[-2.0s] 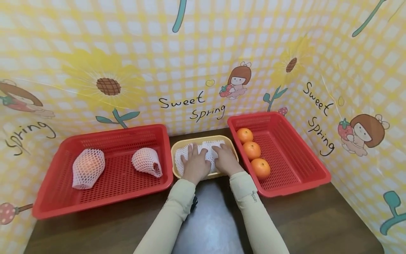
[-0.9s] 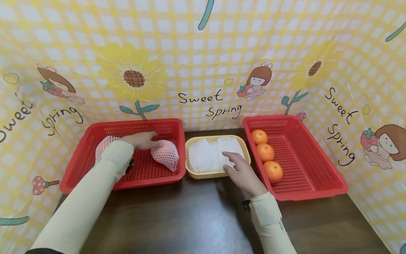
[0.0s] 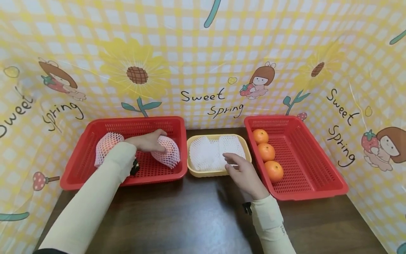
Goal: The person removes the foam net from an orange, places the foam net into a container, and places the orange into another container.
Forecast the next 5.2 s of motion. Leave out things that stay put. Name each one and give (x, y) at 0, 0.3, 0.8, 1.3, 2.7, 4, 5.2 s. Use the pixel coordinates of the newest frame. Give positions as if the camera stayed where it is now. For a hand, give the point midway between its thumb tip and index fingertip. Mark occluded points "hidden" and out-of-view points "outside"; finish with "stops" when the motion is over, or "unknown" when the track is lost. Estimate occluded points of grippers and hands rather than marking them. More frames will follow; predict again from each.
orange: (165, 149) (158, 142) (154, 135) (165, 150) (189, 169) (208, 165) (280, 120)
white foam net: (167, 152) (161, 145) (158, 139) (171, 151) (189, 170) (171, 160) (159, 158)
left hand: (161, 143) (155, 137) (152, 132) (163, 147) (173, 157) (150, 149) (139, 151)
right hand: (217, 159) (210, 162) (192, 170) (190, 165) (184, 174) (205, 165) (268, 115)

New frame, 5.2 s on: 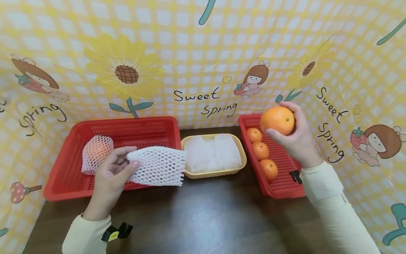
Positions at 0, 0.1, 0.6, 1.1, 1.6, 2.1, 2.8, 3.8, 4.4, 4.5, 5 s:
orange: (278, 121) (278, 117) (278, 113) (270, 127) (268, 133) stops
white foam net: (157, 166) (157, 166) (157, 167) (159, 169) (156, 172) (155, 174) (158, 176) (197, 215) (229, 153) (229, 145) (215, 148)
left hand: (132, 156) (132, 156) (131, 157) (134, 159) (132, 162) (130, 163) (132, 164) (184, 173) (206, 146) (211, 143) (199, 144)
right hand: (265, 116) (267, 112) (268, 109) (263, 122) (259, 128) (261, 129) (260, 131) (205, 188) (224, 147) (225, 141) (213, 141)

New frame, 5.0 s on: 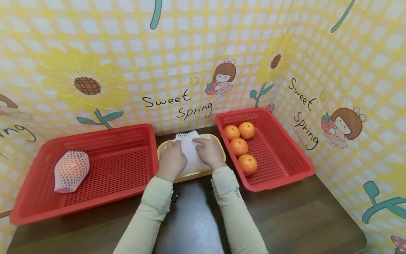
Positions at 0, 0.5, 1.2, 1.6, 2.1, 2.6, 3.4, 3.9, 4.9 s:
white foam net: (190, 150) (181, 156) (171, 157) (158, 154) stops
orange: (72, 169) (72, 169) (72, 169) (72, 169) (72, 169) (76, 160) (84, 156) (92, 154) (128, 178)
white foam net: (71, 171) (71, 171) (71, 171) (71, 171) (71, 171) (78, 163) (86, 157) (95, 154) (131, 178)
left hand: (175, 148) (173, 161) (173, 160) (165, 152) (99, 157) (68, 162) (78, 156) (89, 153) (125, 178)
right hand: (189, 142) (187, 153) (186, 152) (185, 149) (185, 149) (186, 153) (186, 158) (187, 158) (166, 171)

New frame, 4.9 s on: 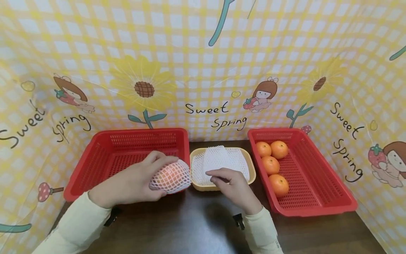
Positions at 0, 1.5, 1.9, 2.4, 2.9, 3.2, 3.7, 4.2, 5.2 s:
orange: (169, 176) (187, 190) (194, 189) (205, 183) (222, 175) (224, 175) (259, 158) (290, 136) hidden
white foam net: (172, 177) (184, 190) (185, 190) (182, 185) (175, 184) (175, 184) (170, 185) (169, 191) (171, 198)
left hand: (166, 176) (179, 187) (179, 183) (172, 176) (166, 175) (165, 176) (160, 177) (160, 181) (164, 188)
right hand: (202, 176) (190, 187) (189, 188) (198, 181) (216, 169) (219, 169) (247, 153) (278, 132) unknown

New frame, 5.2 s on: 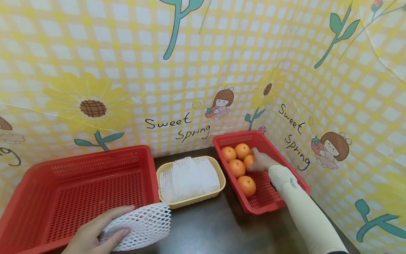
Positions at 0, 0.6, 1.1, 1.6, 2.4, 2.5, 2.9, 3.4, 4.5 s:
white foam net: (139, 226) (143, 227) (144, 226) (150, 225) (175, 244) (180, 237) (187, 198) (201, 163) (196, 178)
left hand: (129, 216) (133, 217) (134, 217) (139, 213) (171, 210) (170, 203) (172, 190) (189, 154) (187, 170)

